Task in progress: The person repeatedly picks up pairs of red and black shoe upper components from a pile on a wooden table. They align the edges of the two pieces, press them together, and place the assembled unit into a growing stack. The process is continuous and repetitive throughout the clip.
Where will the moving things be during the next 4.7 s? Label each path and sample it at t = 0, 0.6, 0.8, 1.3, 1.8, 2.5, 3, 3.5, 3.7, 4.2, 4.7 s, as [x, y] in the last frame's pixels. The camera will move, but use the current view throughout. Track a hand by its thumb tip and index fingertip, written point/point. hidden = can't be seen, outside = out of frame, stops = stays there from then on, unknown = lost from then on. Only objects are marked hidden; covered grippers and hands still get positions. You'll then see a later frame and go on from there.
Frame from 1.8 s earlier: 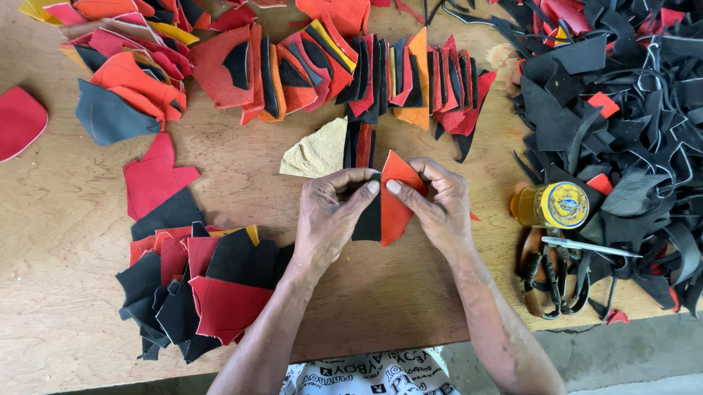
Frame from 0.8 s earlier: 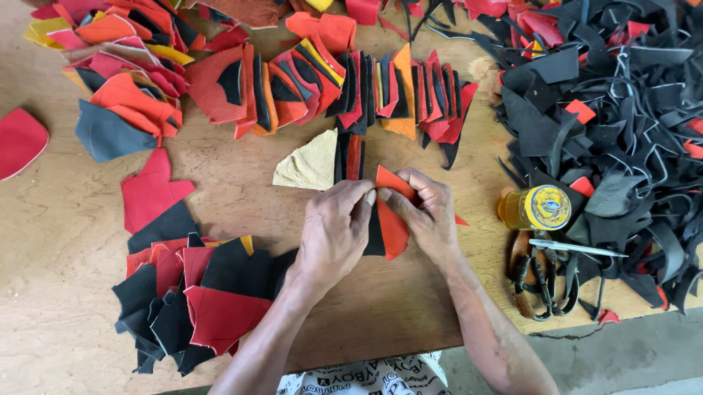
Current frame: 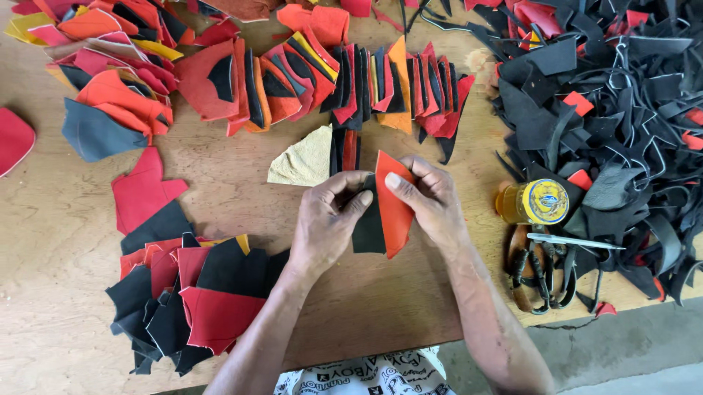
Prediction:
left hand: [372, 196]/[373, 177] [367, 195]/[370, 179] [364, 194]/[366, 178] [364, 196]/[367, 181] [364, 195]/[367, 182] [362, 194]/[362, 178] [365, 199]/[367, 189] [356, 191]/[360, 183] [358, 191]/[361, 186] [365, 194]/[366, 190] [366, 200]/[364, 180]
right hand: [389, 182]/[388, 179] [381, 194]/[389, 193] [380, 194]/[386, 191] [380, 196]/[384, 192] [375, 195]/[384, 189] [373, 196]/[379, 187] [380, 196]/[382, 191] [377, 191]/[386, 195] [377, 190]/[381, 188] [378, 190]/[385, 190] [383, 184]/[385, 179]

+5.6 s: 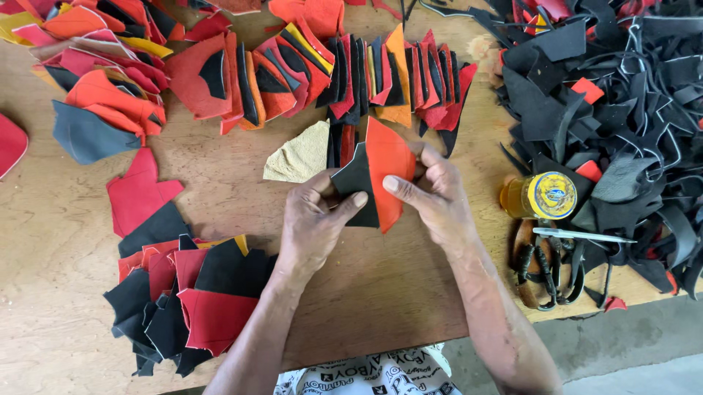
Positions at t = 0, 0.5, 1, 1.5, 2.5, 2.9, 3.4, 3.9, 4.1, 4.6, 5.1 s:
joined orange and black leather piece: [376, 179] [365, 196] [374, 207] [373, 205] [366, 206] [367, 214] [376, 228] [367, 230] [361, 229] stops
small triangular orange leather scrap: [459, 213] [459, 213] [459, 213] [459, 213] [459, 213] [459, 213] [459, 213] [410, 222] [359, 242] [357, 230] [357, 200]
left hand: [366, 197]/[363, 177] [352, 182]/[358, 175] [362, 194]/[365, 188] [362, 193]/[364, 191] [361, 193]/[355, 171] [364, 194]/[355, 171] [376, 258]/[360, 184] [346, 262]/[334, 217] [342, 262]/[338, 221] stops
right hand: [388, 180]/[391, 152] [374, 191]/[380, 167] [376, 193]/[375, 173] [377, 192]/[375, 171] [371, 192]/[376, 174] [373, 192]/[377, 180] [426, 193]/[434, 174] [407, 232]/[414, 223] [374, 246]/[374, 237] [372, 234]/[376, 227] [365, 211]/[372, 207]

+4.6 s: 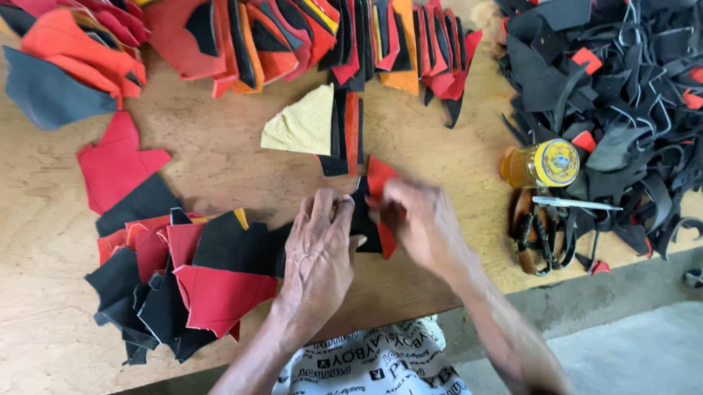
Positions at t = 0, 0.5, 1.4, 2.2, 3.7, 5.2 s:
joined orange and black leather piece: [371, 208] [373, 210] [380, 206] [365, 194] [374, 191] [251, 252]
small triangular orange leather scrap: [376, 204] [373, 174] [455, 186] [472, 199] stops
left hand: [357, 238]/[349, 196] [354, 238]/[352, 200] [362, 233]/[353, 195] [380, 214]/[372, 188] [363, 203]/[350, 170] [380, 256]/[377, 235]
right hand: [385, 209]/[391, 202] [377, 186]/[386, 182] [449, 189]/[468, 162] [385, 225]/[388, 202] [407, 209]/[410, 179] [287, 262]/[257, 198]

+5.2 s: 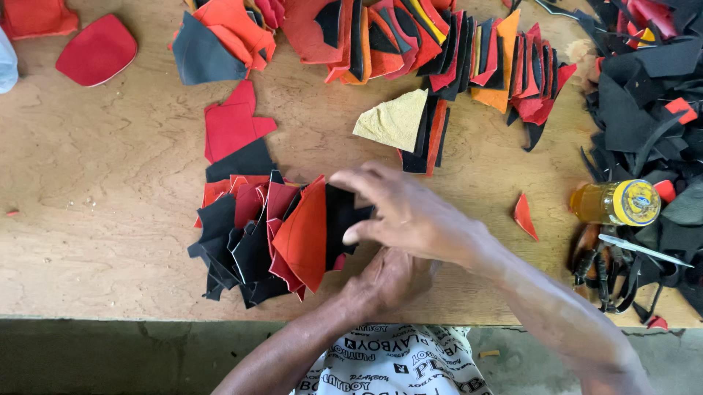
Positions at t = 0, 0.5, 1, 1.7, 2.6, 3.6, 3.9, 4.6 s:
small leather stack with cream top piece: [405, 126] [405, 126] [405, 126] [427, 134] [428, 146] [435, 145] [425, 144] [424, 140]
single orange-red leather piece: hidden hidden hidden [452, 149] [452, 162] [454, 172] [454, 175] [486, 146]
left hand: [426, 264]/[426, 243] [416, 259]/[422, 241] [415, 187]/[431, 129] [417, 182]/[431, 153] [436, 192]/[447, 157] [431, 191]/[450, 151] [417, 190]/[452, 140] [452, 188]/[437, 134]
right hand: [352, 241]/[338, 181] [345, 217]/[339, 168] [465, 162]/[468, 143] [451, 188]/[464, 149] [447, 203]/[453, 160] [448, 189]/[456, 169] [462, 183]/[462, 169] [497, 172]/[506, 147]

